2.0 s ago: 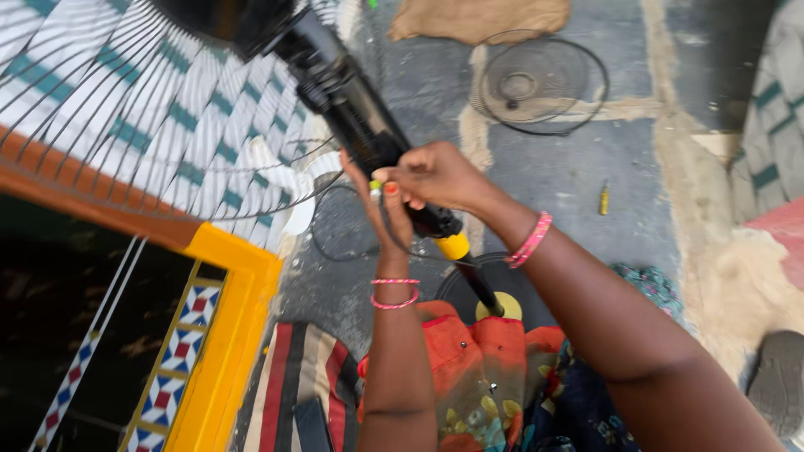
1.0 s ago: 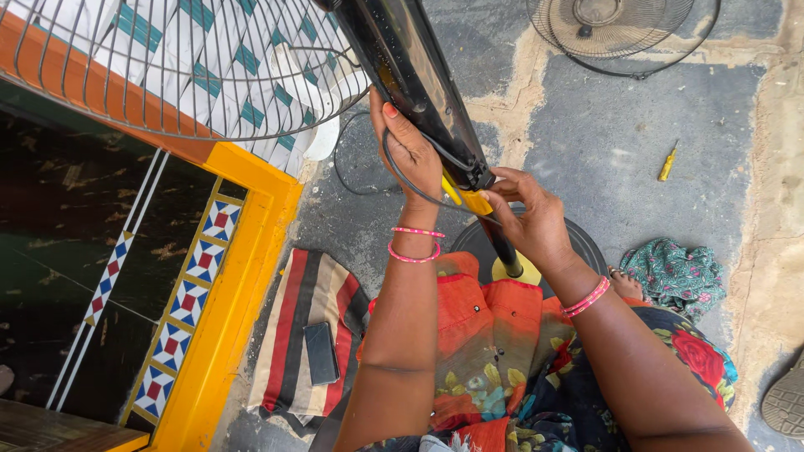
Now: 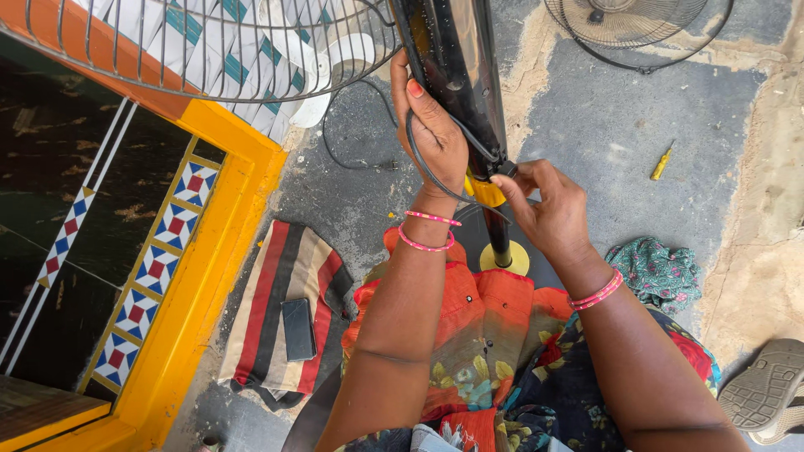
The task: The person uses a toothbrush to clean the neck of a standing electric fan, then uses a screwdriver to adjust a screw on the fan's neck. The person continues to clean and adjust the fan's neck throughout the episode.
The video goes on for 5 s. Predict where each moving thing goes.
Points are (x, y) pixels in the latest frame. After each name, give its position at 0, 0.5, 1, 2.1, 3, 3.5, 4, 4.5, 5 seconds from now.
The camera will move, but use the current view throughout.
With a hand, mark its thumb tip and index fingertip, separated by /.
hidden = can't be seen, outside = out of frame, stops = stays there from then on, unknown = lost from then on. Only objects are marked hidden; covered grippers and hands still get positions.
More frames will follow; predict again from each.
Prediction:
black standing electric fan: (465, 82) (466, 85) (463, 84) (461, 90) (458, 83) (459, 84) (458, 85) (451, 88) (448, 92)
left hand: (415, 90)/(409, 48) (418, 90)/(417, 51) (416, 93)/(415, 53) (415, 94)/(410, 51) (413, 93)/(410, 50) (414, 92)/(414, 52) (413, 93)/(403, 54) (404, 91)/(396, 53) (403, 95)/(389, 51)
right hand: (497, 181)/(520, 175) (491, 187)/(521, 172) (489, 186)/(512, 165) (490, 193)/(514, 167) (486, 183)/(514, 177) (499, 175)/(514, 176) (488, 178)/(511, 170) (480, 184)/(506, 169) (496, 182)/(494, 161)

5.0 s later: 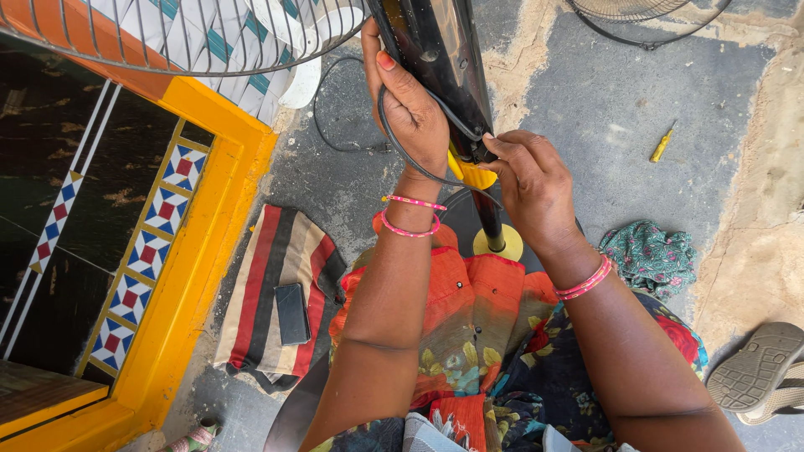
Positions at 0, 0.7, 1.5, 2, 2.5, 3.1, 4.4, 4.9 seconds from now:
black standing electric fan: (440, 65) (425, 69) (359, 57) (386, 64) (412, 67) (412, 73) (338, 47) (313, 54)
small black screw knob: (486, 152) (498, 151) (451, 124) (456, 124) (464, 128) (461, 128) hidden hidden
left hand: (391, 70)/(377, 22) (361, 58)/(348, 23) (254, 11)/outside (291, 24)/(308, 50) (337, 35)/(332, 20) (336, 43)/(343, 28) (256, 14)/outside (211, 19)/outside
right hand: (492, 162)/(490, 139) (490, 169)/(504, 139) (447, 141)/(458, 107) (445, 142)/(467, 114) (437, 150)/(481, 125) (451, 136)/(483, 156) (420, 182)/(430, 156) (401, 190)/(411, 162)

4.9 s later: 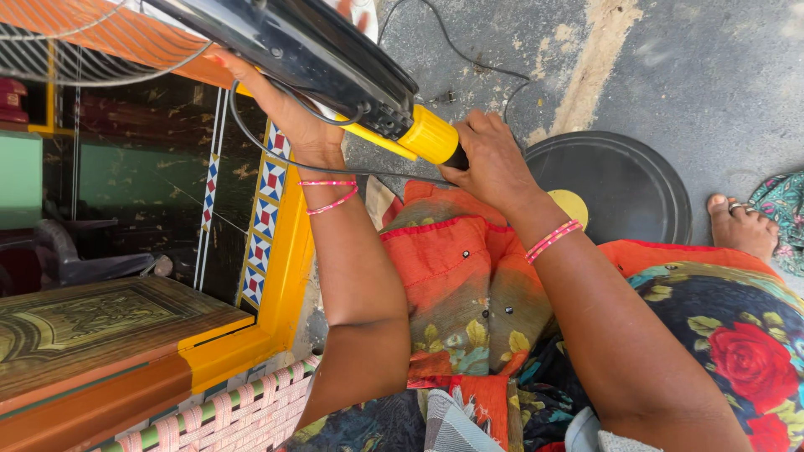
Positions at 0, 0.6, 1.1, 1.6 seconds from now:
black standing electric fan: (317, 60) (375, 54) (348, 35) (349, 31)
left hand: (217, 68)/(264, 2) (271, 50)/(379, 12) (285, 61)/outside (282, 65)/outside
right hand: (444, 168)/(452, 137) (469, 170)/(480, 132) (478, 158)/(484, 122) (438, 150)/(460, 93)

